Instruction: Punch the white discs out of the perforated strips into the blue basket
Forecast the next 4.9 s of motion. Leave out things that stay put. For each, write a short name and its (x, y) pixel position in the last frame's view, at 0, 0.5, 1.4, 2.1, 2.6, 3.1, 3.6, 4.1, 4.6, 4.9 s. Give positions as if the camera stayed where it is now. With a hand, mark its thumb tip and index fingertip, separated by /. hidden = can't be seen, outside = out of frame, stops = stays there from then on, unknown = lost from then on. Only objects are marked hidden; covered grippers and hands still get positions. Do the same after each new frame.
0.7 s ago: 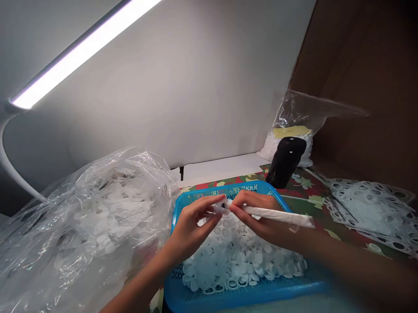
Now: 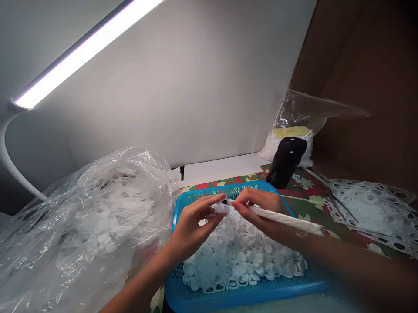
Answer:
white-wrapped craft knife: (274, 217) (290, 214) (269, 212) (278, 205) (277, 198) (280, 193) (269, 200) (269, 207) stops
white perforated sheet of discs: (217, 243) (216, 241) (218, 238) (218, 230) (215, 226) (229, 221) (230, 224) (223, 216) stops
left hand: (223, 216)/(227, 196) (220, 212)/(222, 192) (217, 206)/(214, 195) (201, 192)/(195, 180) (193, 189)/(187, 179) (212, 197)/(212, 195) (217, 210)/(219, 210) (204, 196)/(207, 203) (211, 199)/(214, 206) (212, 201)/(211, 214)
right hand: (236, 205)/(241, 215) (253, 192)/(246, 198) (232, 218)/(242, 211) (239, 208)/(253, 200) (238, 197)/(253, 194) (242, 187)/(254, 187) (233, 203)/(243, 198) (233, 215)/(240, 204) (235, 215)/(241, 208) (234, 216)/(243, 208)

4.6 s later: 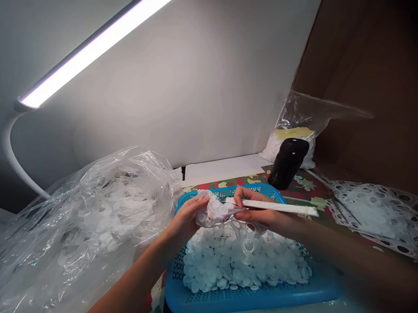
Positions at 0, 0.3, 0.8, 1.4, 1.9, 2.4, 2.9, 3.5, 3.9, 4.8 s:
white-wrapped craft knife: (270, 206) (271, 205) (271, 204) (273, 194) (272, 198) (273, 200) (273, 202) (275, 199) (275, 200) (275, 209)
white perforated sheet of discs: (226, 217) (225, 217) (227, 220) (231, 220) (233, 219) (234, 219) (235, 220) (236, 221) (237, 222) (241, 231)
left hand: (213, 198)/(216, 206) (214, 201)/(213, 214) (222, 216)/(223, 213) (222, 207)/(211, 193) (222, 209)/(216, 199) (225, 214)/(225, 220) (226, 213)/(226, 220) (216, 213)/(214, 221) (215, 213)/(213, 221) (224, 240)/(222, 245)
right hand: (237, 215)/(243, 208) (237, 215)/(246, 208) (240, 219)/(245, 208) (242, 205)/(249, 196) (238, 206)/(242, 197) (237, 207)/(241, 199) (236, 209)/(239, 200) (240, 207)/(246, 199) (244, 209)/(246, 201) (245, 219)/(247, 219)

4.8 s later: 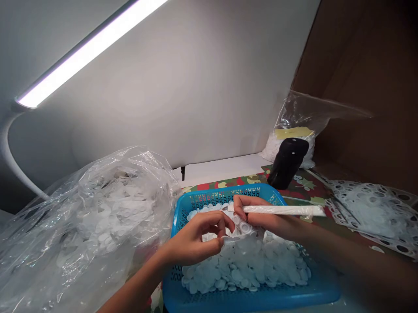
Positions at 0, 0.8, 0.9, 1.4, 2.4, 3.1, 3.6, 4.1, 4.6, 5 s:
white-wrapped craft knife: (275, 210) (275, 210) (275, 210) (274, 204) (278, 197) (266, 224) (268, 222) (270, 225) stops
white perforated sheet of discs: (240, 231) (240, 232) (240, 232) (243, 234) (242, 219) (233, 229) (235, 228) (236, 231) stops
left hand: (224, 241)/(221, 245) (220, 252)/(216, 250) (219, 253)/(215, 250) (219, 256)/(212, 254) (218, 212)/(207, 223) (230, 224)/(223, 238) (228, 222)/(219, 239) (229, 232)/(227, 249) (228, 236)/(224, 245) (228, 237)/(227, 249)
right hand: (245, 220)/(247, 219) (246, 222)/(247, 221) (246, 221)/(248, 221) (249, 222)/(250, 217) (243, 201)/(247, 195) (234, 222)/(243, 219) (234, 220)/(244, 220) (238, 222)/(247, 219) (235, 223)/(244, 222) (237, 226)/(246, 221)

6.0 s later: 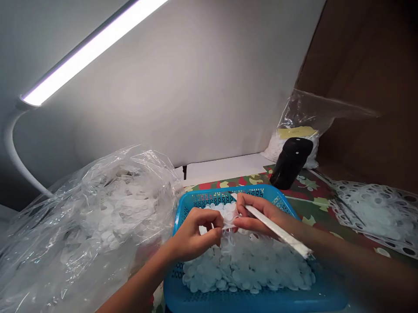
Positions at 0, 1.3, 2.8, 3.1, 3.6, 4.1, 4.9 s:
white-wrapped craft knife: (272, 225) (266, 219) (261, 226) (260, 226) (259, 228) (261, 227) (261, 212)
white perforated sheet of discs: (231, 230) (235, 226) (237, 234) (238, 235) (240, 237) (241, 237) (241, 232)
left hand: (220, 233)/(215, 241) (232, 224)/(224, 233) (232, 224)/(228, 224) (231, 224)/(227, 227) (232, 224)/(229, 231) (229, 223)/(226, 230) (223, 219)/(221, 226)
right hand: (237, 222)/(249, 219) (238, 220)/(248, 212) (235, 224)/(242, 219) (236, 224)/(242, 221) (235, 225)/(242, 222) (235, 225)/(243, 221) (237, 202)/(231, 213)

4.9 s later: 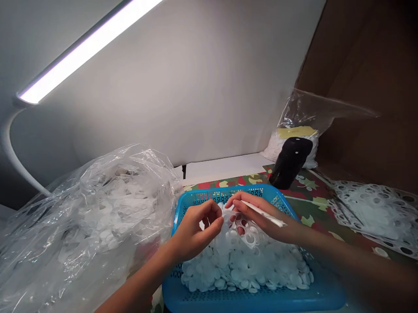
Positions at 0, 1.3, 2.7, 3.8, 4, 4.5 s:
white-wrapped craft knife: (260, 211) (257, 227) (254, 232) (251, 240) (252, 238) (256, 231)
white perforated sheet of discs: (240, 232) (239, 236) (239, 240) (239, 242) (239, 242) (238, 239)
left hand: (222, 219)/(220, 225) (224, 217)/(218, 228) (228, 223)/(225, 237) (227, 231)/(223, 242) (228, 229)/(224, 239) (229, 221)/(226, 233)
right hand: (236, 202)/(230, 212) (232, 222)/(231, 229) (233, 228)/(234, 236) (234, 239)/(241, 242) (234, 237)/(239, 241) (234, 225)/(236, 233)

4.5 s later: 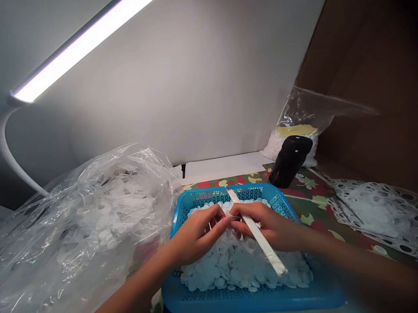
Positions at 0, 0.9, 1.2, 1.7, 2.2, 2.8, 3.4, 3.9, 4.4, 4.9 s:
white-wrapped craft knife: (255, 230) (255, 233) (255, 233) (257, 232) (268, 218) (273, 216) (271, 216) (252, 224) (260, 227) (259, 213)
white perforated sheet of discs: (237, 238) (238, 239) (238, 240) (238, 239) (236, 233) (234, 232) (232, 232) (235, 237) (238, 233) (234, 223)
left hand: (229, 220)/(225, 232) (224, 223)/(222, 234) (229, 224)/(223, 235) (227, 224)/(224, 236) (221, 216)/(221, 230) (208, 212)/(207, 222) (209, 218)/(206, 223) (224, 223)/(221, 236) (216, 229)/(213, 238) (221, 214)/(211, 226)
right hand: (233, 224)/(235, 232) (233, 227)/(234, 236) (232, 228)/(233, 236) (233, 226)/(234, 234) (240, 215)/(246, 223) (244, 219)/(253, 222) (241, 218)/(250, 223) (232, 231)/(236, 229) (237, 225)/(241, 232) (236, 208)/(239, 214)

